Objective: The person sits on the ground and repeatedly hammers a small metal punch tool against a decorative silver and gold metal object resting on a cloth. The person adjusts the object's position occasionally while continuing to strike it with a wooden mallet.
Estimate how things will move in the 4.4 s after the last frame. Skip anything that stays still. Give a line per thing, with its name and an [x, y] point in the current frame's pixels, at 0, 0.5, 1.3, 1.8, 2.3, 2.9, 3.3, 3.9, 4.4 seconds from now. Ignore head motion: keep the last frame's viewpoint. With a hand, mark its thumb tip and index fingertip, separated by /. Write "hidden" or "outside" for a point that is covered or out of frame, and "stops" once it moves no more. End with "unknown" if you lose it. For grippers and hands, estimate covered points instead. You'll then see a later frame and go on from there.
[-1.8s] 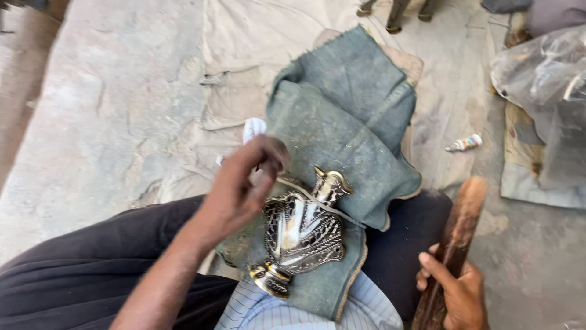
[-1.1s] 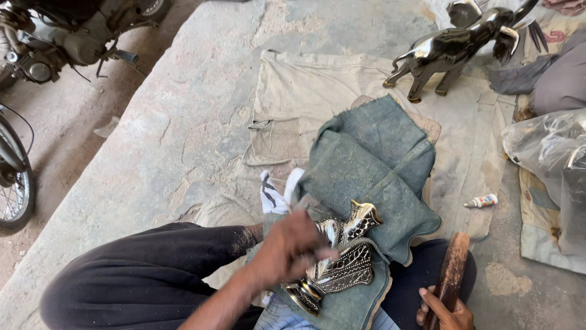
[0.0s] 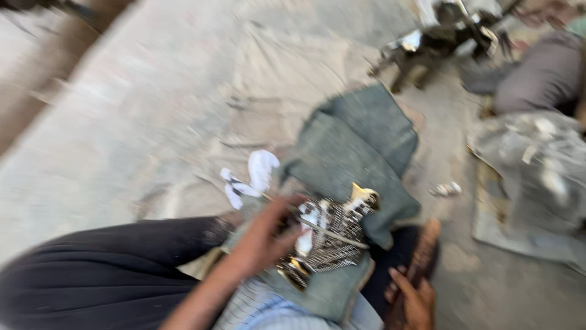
engraved silver and gold metal vase: [328, 237] [325, 252] stops
wooden mallet stick: [415, 273] [419, 301] [480, 196] [503, 161] [514, 129] [558, 180] [515, 146] [544, 167] [570, 197]
small metal punch: hidden [349, 178] [353, 180] [357, 179] [357, 179] [359, 180] [358, 180] [359, 182] [359, 185]
left hand: [303, 237]/[300, 201] [351, 197]/[349, 191] [356, 197]/[349, 188] [357, 196]/[358, 170] [359, 196]/[361, 166] [359, 199]/[364, 170] stops
right hand: [386, 265]/[391, 265] [401, 285]/[408, 283] [446, 244]/[453, 208] [476, 213]/[484, 183] [506, 198]/[498, 179] [517, 195]/[526, 162] [524, 202]/[520, 170] [514, 207]/[514, 173] [534, 210]/[545, 178]

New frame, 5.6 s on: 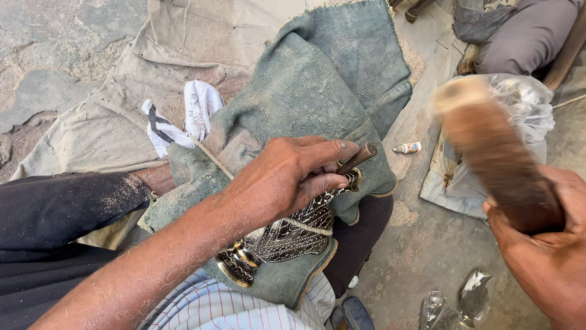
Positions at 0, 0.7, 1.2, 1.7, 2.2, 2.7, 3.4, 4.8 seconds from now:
wooden mallet stick: [499, 160] [495, 161] [477, 174] [479, 176] [518, 199] [523, 229] [505, 291] [349, 264]
small metal punch: [354, 160] [358, 168] [361, 172] [360, 174] [354, 165] [366, 175] [385, 210] hidden
left hand: [346, 186]/[360, 147] [349, 190]/[368, 153] [348, 193]/[370, 157] [346, 195]/[373, 160] [346, 190]/[364, 155] [359, 200]/[376, 170] [370, 221]/[393, 200] [256, 290]/[248, 224]
right hand: [492, 211]/[510, 196] [474, 217]/[480, 185] [467, 215]/[479, 187] [462, 217]/[472, 193] [468, 222]/[491, 201] [478, 221]/[509, 204] [443, 277]/[460, 283] [333, 256]/[339, 250]

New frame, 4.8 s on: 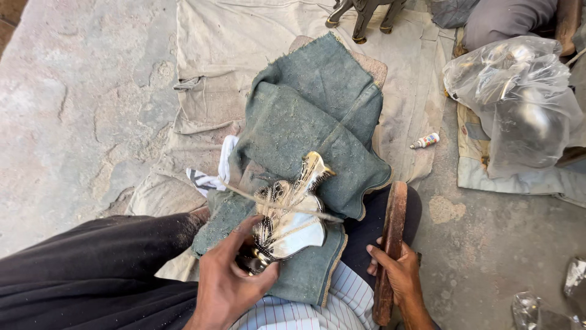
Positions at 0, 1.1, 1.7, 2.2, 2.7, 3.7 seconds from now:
engraved silver and gold metal vase: [287, 218] [292, 221] [290, 219] [280, 219] [284, 223] [293, 231]
wooden mallet stick: [390, 252] [383, 250] [382, 248] [381, 248] [382, 257] [436, 218]
thin beige rope: [284, 207] [289, 188] [278, 242] stops
left hand: [275, 266]/[258, 215] [283, 229]/[273, 193] [286, 265]/[257, 208] [262, 270]/[272, 187] [248, 215]/[273, 197] [329, 211]/[341, 191]
right hand: [370, 247]/[377, 241] [363, 245]/[370, 240] [363, 244]/[370, 238] [361, 246]/[368, 239] [362, 253]/[368, 245] [415, 254]/[426, 237]

